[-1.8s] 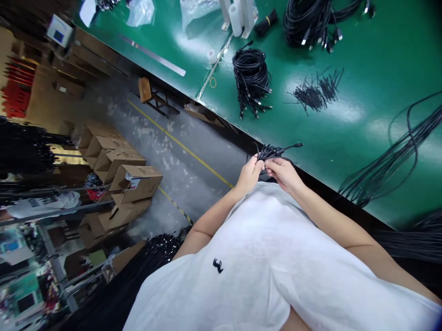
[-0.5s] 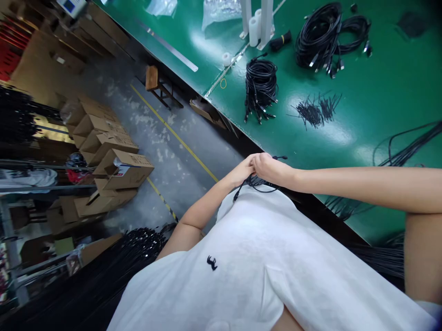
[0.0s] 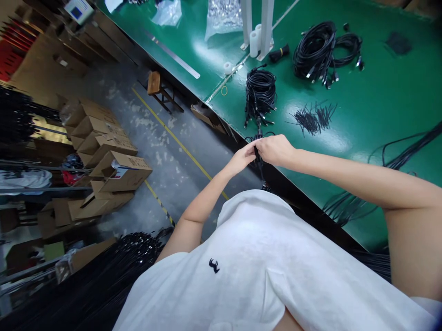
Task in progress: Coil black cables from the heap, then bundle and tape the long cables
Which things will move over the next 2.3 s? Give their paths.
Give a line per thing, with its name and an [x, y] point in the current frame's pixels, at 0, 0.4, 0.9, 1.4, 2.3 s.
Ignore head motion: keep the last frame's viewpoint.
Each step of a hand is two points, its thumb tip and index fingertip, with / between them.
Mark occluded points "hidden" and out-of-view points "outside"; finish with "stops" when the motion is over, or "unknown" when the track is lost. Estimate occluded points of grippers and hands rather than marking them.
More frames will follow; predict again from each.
black USB cable: [259, 160] [265, 149] [278, 173] [261, 153] [286, 154]
black twist tie: [256, 144] [261, 151] [264, 152] [266, 154] hidden
left hand: [259, 158]/[265, 141] [267, 159]/[267, 146] [272, 163]/[270, 149] [271, 161]/[269, 159] [288, 151]/[284, 159]
right hand: [261, 149]/[263, 150] [268, 154]/[268, 154] [271, 153]/[272, 153] [271, 156]/[272, 156] [283, 154]/[296, 163]

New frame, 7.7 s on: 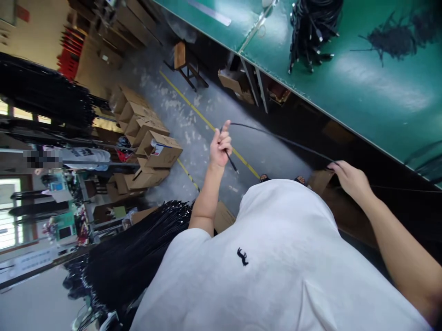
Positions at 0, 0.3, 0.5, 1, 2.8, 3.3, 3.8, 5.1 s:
black USB cable: [276, 137] [294, 166] [299, 167] [272, 149] [266, 151] [289, 170] [258, 141] [300, 166]
left hand: [222, 127]/[234, 122] [289, 169]/[295, 168] [293, 175]/[295, 184] [261, 144]/[270, 151] [255, 139]/[263, 148] [296, 168]/[293, 183] [242, 122]/[250, 136] [306, 181]/[300, 188]
right hand: [326, 166]/[321, 169] [313, 176]/[306, 175] [325, 151]/[318, 153] [329, 169]/[333, 154] unknown

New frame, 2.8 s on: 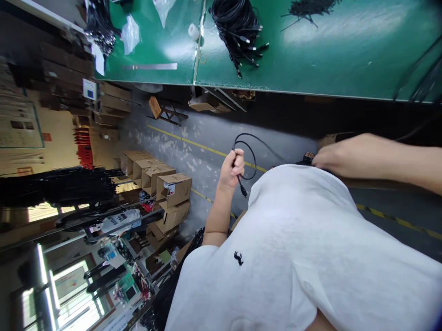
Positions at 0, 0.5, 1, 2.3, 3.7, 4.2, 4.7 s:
black USB cable: [247, 154] [273, 162] [235, 151] [280, 154] [245, 149] [264, 164] [251, 155]
left hand: [233, 149]/[243, 154] [277, 158]/[282, 171] [214, 143]/[226, 151] [291, 166]/[293, 172] [246, 148]/[251, 150] [242, 159]/[248, 174] [263, 154]/[265, 157]

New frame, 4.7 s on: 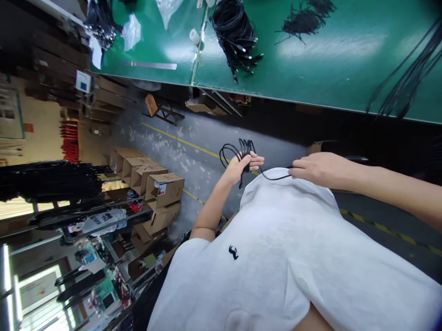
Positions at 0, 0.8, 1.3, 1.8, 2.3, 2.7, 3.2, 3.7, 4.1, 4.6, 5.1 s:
black USB cable: [242, 154] [265, 172] [257, 176] [257, 145] [272, 110] [264, 102] [280, 82] [270, 88] [262, 117] [255, 124] [259, 108]
black twist tie: hidden hidden hidden hidden hidden [317, 42] [290, 102] [263, 100] [246, 108] [257, 108] [254, 99]
left hand: [253, 154]/[255, 157] [273, 176]/[269, 181] [245, 163]/[244, 175] [253, 141]/[251, 155] [271, 113]/[269, 128] [266, 105]/[267, 118] [285, 79]/[281, 97] [262, 94]/[269, 100] [260, 112]/[264, 118] [262, 106]/[264, 117] [257, 107]/[260, 91]
right hand: [296, 172]/[301, 175] [270, 166]/[272, 166] [269, 171]/[270, 170] [262, 147]/[257, 133] [277, 97]/[270, 106] [314, 45]/[315, 48] [289, 97]/[290, 104] [265, 100]/[268, 107] [262, 112]/[260, 114] [262, 114]/[268, 112] [257, 96]/[261, 98]

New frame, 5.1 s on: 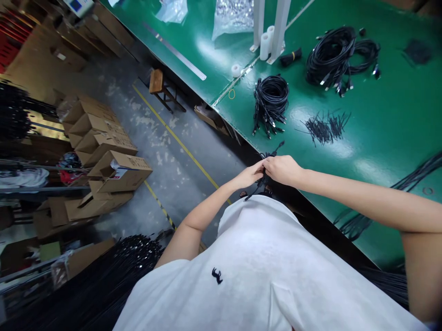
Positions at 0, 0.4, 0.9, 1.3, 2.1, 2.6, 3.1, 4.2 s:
black USB cable: [264, 177] [274, 174] [281, 184] [272, 174] [284, 173] [299, 167] [322, 116] hidden
left hand: [263, 175]/[271, 162] [278, 178]/[277, 172] [279, 178]/[275, 169] [277, 173]/[273, 163] [287, 176]/[288, 173] [280, 158]/[288, 163] [302, 113]/[302, 117] [272, 132]/[274, 138]
right hand: [267, 169]/[269, 169] [276, 162]/[277, 163] [276, 164]/[277, 165] [276, 166]/[277, 167] [285, 172]/[283, 174] [299, 166]/[296, 172] [328, 116]/[326, 119] unknown

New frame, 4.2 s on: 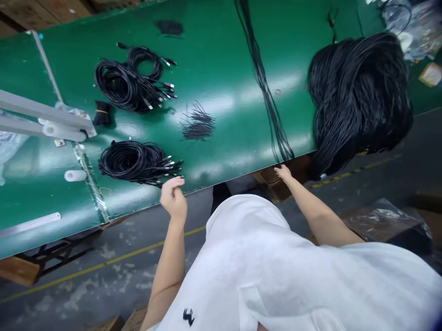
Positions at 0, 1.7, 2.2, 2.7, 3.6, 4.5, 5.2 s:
black USB cable: hidden [254, 266] [261, 259] [255, 266] [263, 250] [287, 262] [279, 263]
left hand: [174, 186]/[182, 185] [235, 272]/[235, 263] [257, 262]/[264, 269] [249, 265]/[253, 261] [268, 262]/[275, 267] [284, 266]/[287, 266] [261, 272]/[278, 286]

